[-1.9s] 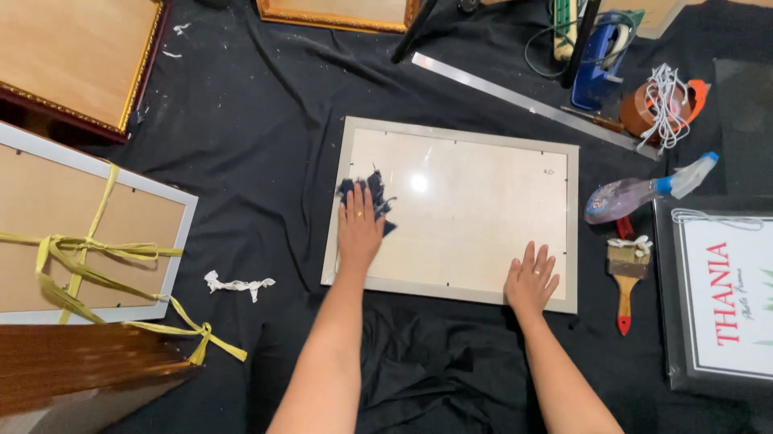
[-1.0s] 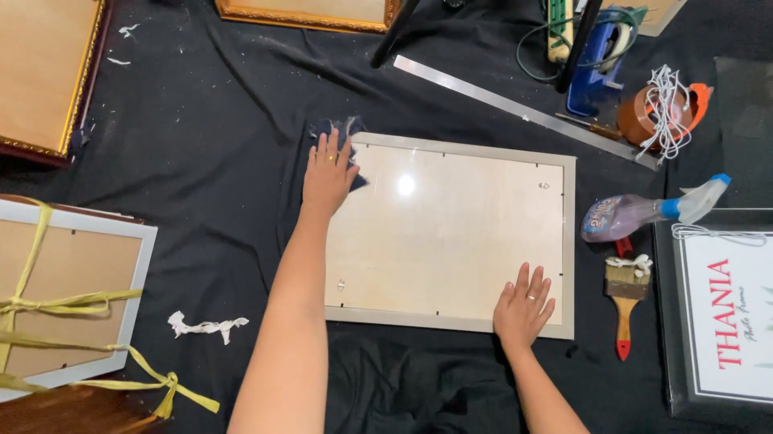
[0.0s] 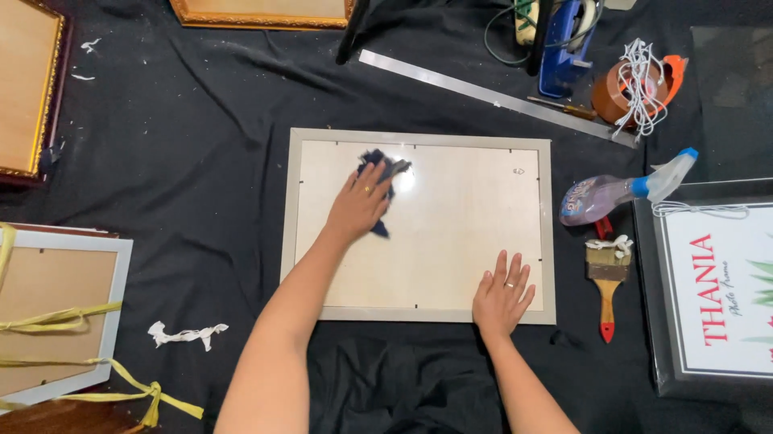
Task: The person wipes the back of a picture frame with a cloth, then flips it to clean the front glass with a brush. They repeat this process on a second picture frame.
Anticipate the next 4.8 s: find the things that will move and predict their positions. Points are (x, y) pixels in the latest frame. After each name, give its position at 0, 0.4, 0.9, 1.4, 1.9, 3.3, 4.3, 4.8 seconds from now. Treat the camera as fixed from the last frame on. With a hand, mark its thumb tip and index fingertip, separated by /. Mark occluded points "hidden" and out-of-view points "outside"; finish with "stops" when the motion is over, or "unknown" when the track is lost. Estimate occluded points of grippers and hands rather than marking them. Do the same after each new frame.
dark blue rag: (380, 178) (387, 163) (429, 266) (416, 139) (480, 286) (516, 236) (536, 269) (344, 249)
left hand: (390, 202)/(392, 179) (403, 192)/(400, 168) (431, 301)/(435, 278) (433, 157)/(426, 132) (478, 326)/(482, 306) (522, 265)/(528, 234) (546, 307)/(554, 280) (362, 266)/(346, 242)
right hand: (489, 275)/(504, 253) (488, 273)/(502, 252) (505, 275)/(512, 256) (496, 272)/(526, 250) (510, 267)/(526, 250) (590, 247)/(553, 241) (599, 253)/(586, 235) (567, 251)/(561, 240)

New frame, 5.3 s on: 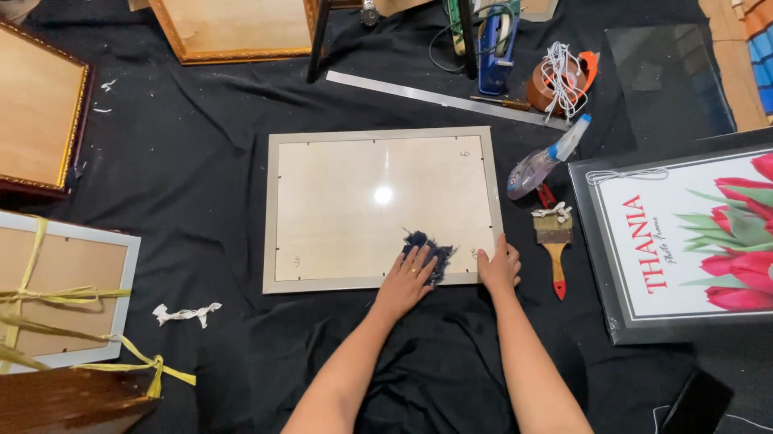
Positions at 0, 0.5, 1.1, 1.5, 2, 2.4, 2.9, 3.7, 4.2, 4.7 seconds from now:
gold picture frame with pale back: (383, 209) (388, 209) (392, 212) (367, 249) (384, 319) (292, 218) (179, 219) (228, 282) (190, 142) (160, 14)
dark blue rag: (426, 256) (287, 255) (289, 251) (345, 297) (346, 325) (283, 216) (226, 282) (133, 369) (160, 252) (61, 69)
left hand: (434, 288)/(437, 256) (293, 257)/(273, 242) (296, 261)/(291, 244) (385, 332)/(355, 291) (382, 340)/(387, 330) (334, 248)/(299, 211) (140, 196)/(131, 187) (70, 293)/(114, 267) (117, 185)/(119, 187) (42, 21)/(23, 11)
right hand: (481, 250)/(502, 235) (497, 247)/(514, 245) (504, 242)/(497, 239) (477, 272)/(469, 261) (529, 343)/(484, 281) (391, 232)/(382, 229) (365, 274)/(367, 265) (360, 159)/(384, 175) (330, 86)/(342, 92) outside

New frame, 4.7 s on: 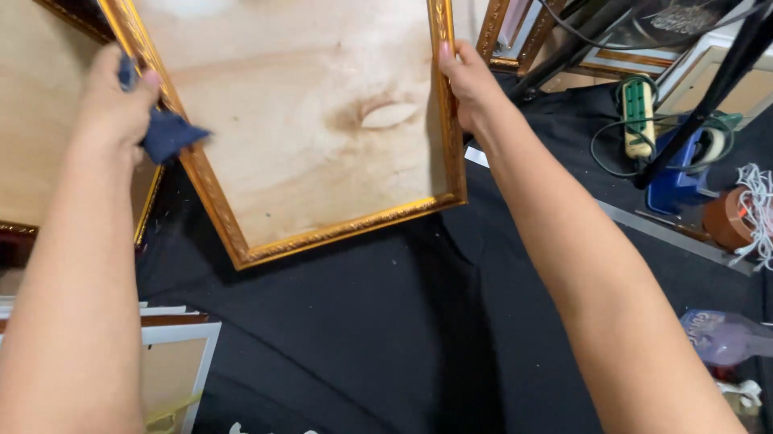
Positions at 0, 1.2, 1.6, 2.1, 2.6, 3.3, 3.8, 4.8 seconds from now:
gold picture frame with pale back: (308, 84) (374, 56) (381, 55) (379, 79) stops
maroon picture frame with gold trim: (42, 121) (42, 121) (42, 121) (42, 121) (42, 121) (12, 126) (68, 149) (98, 161)
dark blue rag: (167, 130) (267, 42) (336, 212) (418, 371) (459, 407) (310, 302) (313, 305) (390, 401)
left hand: (157, 72)/(136, 56) (220, 22)/outside (335, 232)/(330, 200) (393, 385)/(415, 355) outside (78, 187)/(10, 211) outside (96, 291)/(1, 290)
right hand: (444, 44)/(438, 53) (481, 34)/(486, 34) (467, 55)/(499, 31) (411, 383)/(414, 353) (456, 396)/(458, 366) (317, 296)/(321, 286) (317, 318)/(317, 309) (395, 351)/(374, 360)

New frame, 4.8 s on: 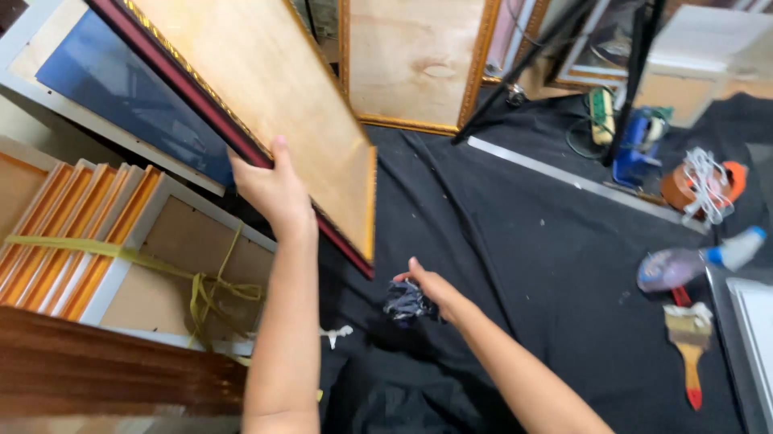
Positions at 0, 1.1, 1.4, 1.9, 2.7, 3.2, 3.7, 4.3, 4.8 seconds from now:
maroon picture frame with gold trim: (260, 102) (512, 275) (505, 270) (508, 271) stops
dark blue rag: (408, 301) hidden hidden (675, 365) outside (582, 405) (632, 364) (649, 362) (651, 363)
left hand: (272, 141)/(235, 137) (501, 331)/(475, 315) (496, 327)/(473, 316) (489, 321)/(471, 324) (496, 326)/(502, 327) (468, 385)/(445, 362) (399, 307)/(391, 305) (402, 302)/(388, 297) (432, 318)/(393, 295)
right hand: (413, 261)/(398, 275) (623, 332)/(627, 337) (612, 323)/(617, 326) (651, 333)/(662, 339) (663, 366)/(662, 357) (569, 357)/(569, 353) (622, 347)/(624, 346) (620, 352)/(635, 360) (620, 361)/(640, 363)

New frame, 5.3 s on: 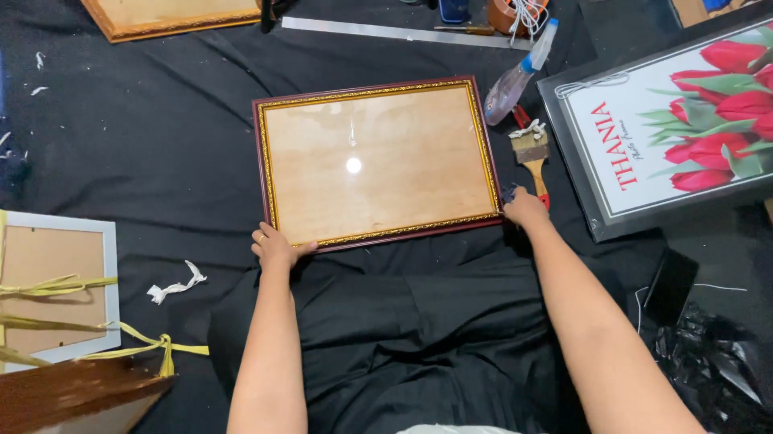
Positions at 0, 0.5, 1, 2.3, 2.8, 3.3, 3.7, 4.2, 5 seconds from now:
dark blue rag: (512, 198) (521, 228) stops
paintbrush with red-tipped wooden handle: (533, 158) (528, 162) (552, 168) (512, 203) (441, 221) (445, 231) (489, 213) (437, 229) (292, 251)
left hand: (316, 247)/(261, 225) (319, 255)/(257, 227) (318, 251)/(258, 225) (277, 228)/(268, 236) (261, 221)/(257, 227) (235, 226)/(238, 224) (243, 228)/(249, 225) (243, 229)/(249, 226) (235, 236)/(239, 234)
right hand: (504, 207)/(515, 197) (530, 185)/(546, 185) (550, 159)/(561, 157) (522, 190)/(525, 201) (455, 208)/(458, 211) (445, 223)/(452, 221) (501, 213)/(501, 204) (442, 230)/(444, 222) (304, 258)/(307, 250)

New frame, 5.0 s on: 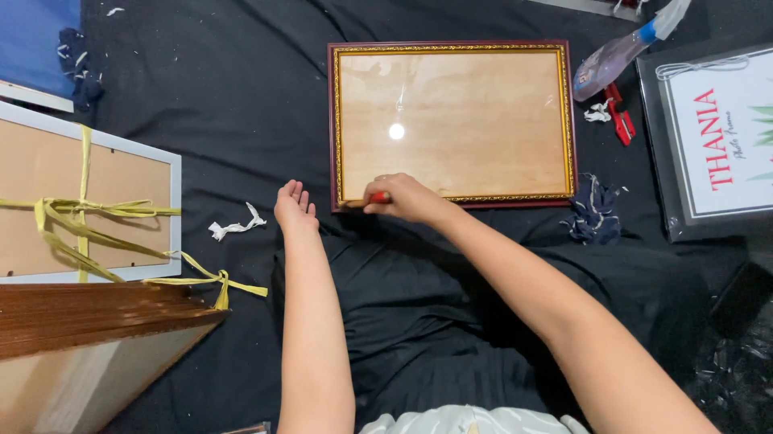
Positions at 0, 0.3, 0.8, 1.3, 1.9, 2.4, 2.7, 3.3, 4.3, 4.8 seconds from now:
paintbrush with red-tipped wooden handle: (361, 203) (467, 203) (579, 195) (373, 202) (341, 144) (333, 128) (335, 161) (325, 41) (572, 4) (449, 25)
left hand: (291, 183)/(293, 182) (292, 181)/(296, 179) (296, 177)/(302, 174) (301, 178)/(307, 175) (298, 175)/(301, 176) (302, 167)/(302, 171) (307, 158)/(310, 159) (314, 149)/(306, 149) (330, 145)/(317, 140) (332, 142)/(318, 140)
right hand: (365, 213)/(369, 205) (477, 209)/(479, 201) (576, 192)/(582, 189) (369, 208)/(371, 203) (343, 131)/(349, 139) (333, 109)/(340, 115) (336, 151)/(345, 155) (318, 23)/(328, 31) (562, 2)/(573, 4) (442, 22)/(451, 21)

